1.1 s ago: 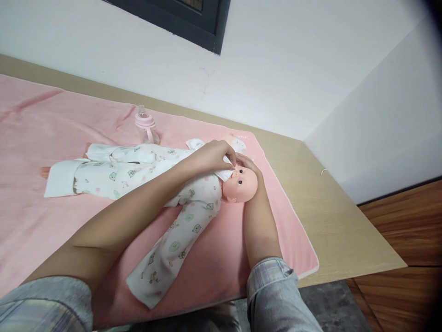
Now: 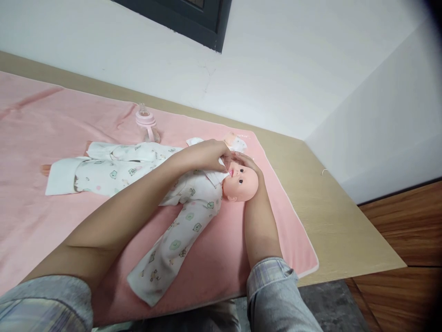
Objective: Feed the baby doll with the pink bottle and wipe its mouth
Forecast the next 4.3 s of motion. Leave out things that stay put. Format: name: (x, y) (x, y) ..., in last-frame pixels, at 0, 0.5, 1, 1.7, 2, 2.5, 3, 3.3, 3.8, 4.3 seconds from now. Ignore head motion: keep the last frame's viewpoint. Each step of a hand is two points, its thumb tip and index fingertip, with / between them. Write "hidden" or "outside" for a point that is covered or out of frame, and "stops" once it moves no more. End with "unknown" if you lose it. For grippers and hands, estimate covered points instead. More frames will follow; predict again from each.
small white folded wipe: (219, 174) (221, 171) (223, 170) (225, 171) (223, 167) (215, 147) (237, 128) (239, 141) stops
left hand: (224, 170)/(227, 172) (225, 166)/(228, 167) (232, 164)/(233, 165) (232, 166)/(234, 167) (230, 159)/(232, 159) (213, 139)/(219, 137) (203, 119)/(205, 114) (166, 90)/(166, 88) (138, 99)/(118, 92) (148, 135)/(145, 114)

